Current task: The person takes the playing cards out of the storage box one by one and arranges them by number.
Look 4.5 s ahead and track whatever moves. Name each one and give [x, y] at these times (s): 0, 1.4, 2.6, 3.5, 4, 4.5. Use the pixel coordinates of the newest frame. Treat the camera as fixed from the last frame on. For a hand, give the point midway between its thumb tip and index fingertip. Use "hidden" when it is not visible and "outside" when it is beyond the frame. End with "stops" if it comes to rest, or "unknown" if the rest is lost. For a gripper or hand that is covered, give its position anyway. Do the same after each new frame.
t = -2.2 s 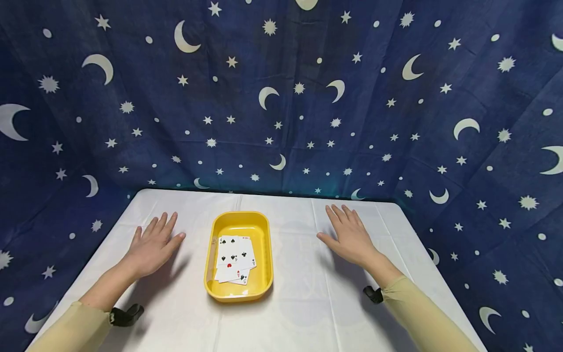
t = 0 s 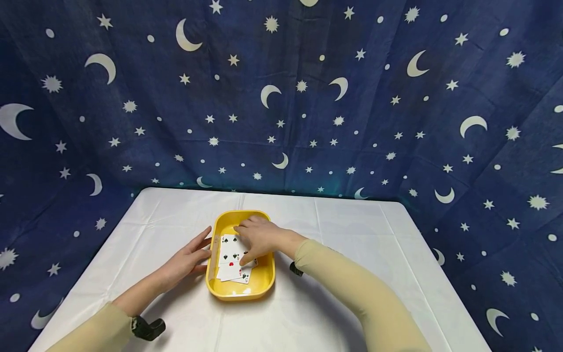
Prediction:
four of spades card: [230, 248] [230, 247] [231, 248] [249, 228] [282, 213] [308, 222]
right hand: [237, 246] [236, 252] [235, 252] [254, 229] [287, 216] [312, 224]

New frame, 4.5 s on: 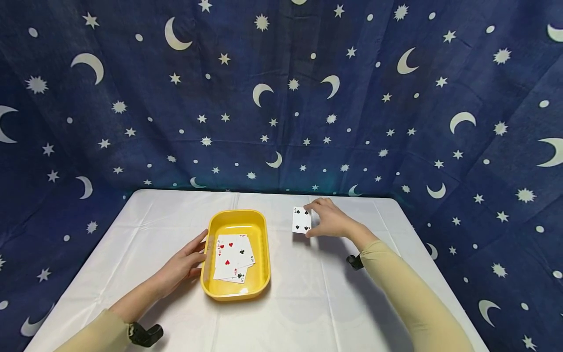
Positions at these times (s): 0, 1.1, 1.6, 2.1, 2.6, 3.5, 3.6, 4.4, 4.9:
four of spades card: [302, 220] [303, 230] stops
right hand: [307, 222] [306, 232] [306, 233] [306, 236] [295, 218] [237, 251] [235, 256] [233, 269] [233, 268]

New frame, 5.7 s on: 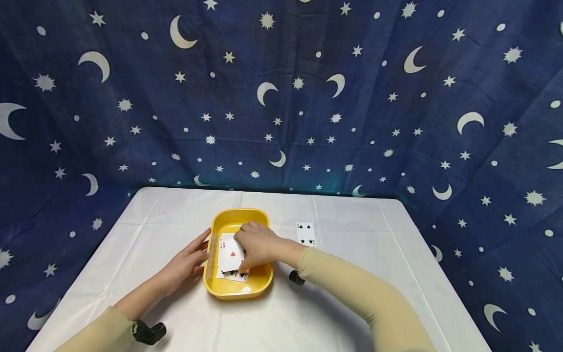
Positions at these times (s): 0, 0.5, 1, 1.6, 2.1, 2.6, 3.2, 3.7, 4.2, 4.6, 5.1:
ace of hearts card: [233, 254] [255, 233] [291, 233] [310, 258] [309, 266] stops
right hand: [238, 259] [261, 235] [298, 235] [315, 261] [315, 268] [314, 269] [314, 264] [303, 245] [260, 234] [244, 240] [236, 252]

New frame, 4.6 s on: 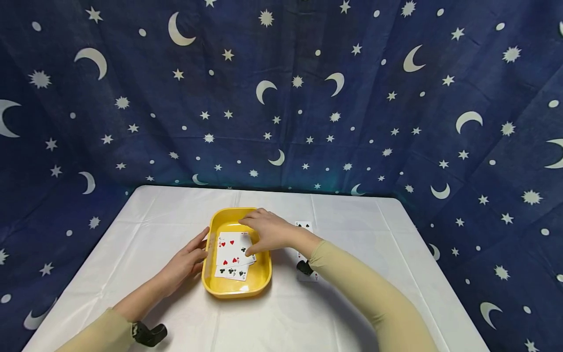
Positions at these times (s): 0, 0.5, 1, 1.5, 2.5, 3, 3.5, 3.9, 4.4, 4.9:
four of hearts card: [230, 252] [230, 252] [228, 252] [228, 252] [229, 248] [246, 229] [287, 216] [310, 217] [324, 223] [328, 232]
right hand: [243, 239] [235, 251] [233, 256] [233, 256] [234, 253] [251, 232] [292, 218] [315, 218] [329, 226] [332, 234]

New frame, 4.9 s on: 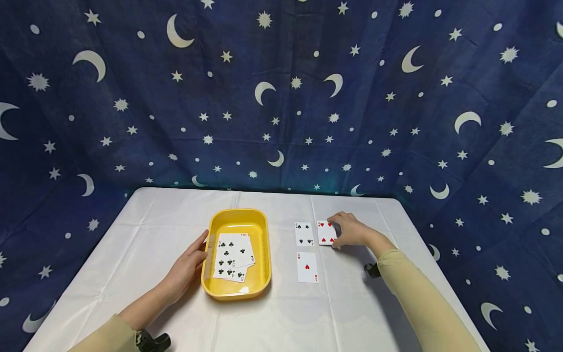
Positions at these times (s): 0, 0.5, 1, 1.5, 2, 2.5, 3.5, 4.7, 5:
right hand: [331, 235] [331, 236] [332, 236] [330, 228] [310, 214] [272, 220] [233, 251] [232, 259] [232, 258]

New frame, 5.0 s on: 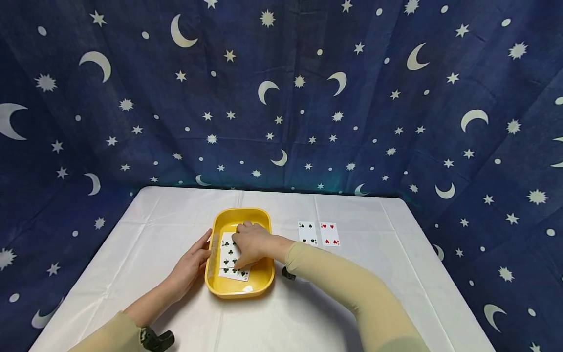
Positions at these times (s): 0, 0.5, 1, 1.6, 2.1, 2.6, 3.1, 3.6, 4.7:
five of clubs card: [230, 251] [234, 240] [262, 228] [297, 248] [308, 282] [315, 305] stops
right hand: [235, 257] [239, 243] [267, 228] [302, 249] [314, 283] [321, 305] [320, 309] [320, 308] [278, 244]

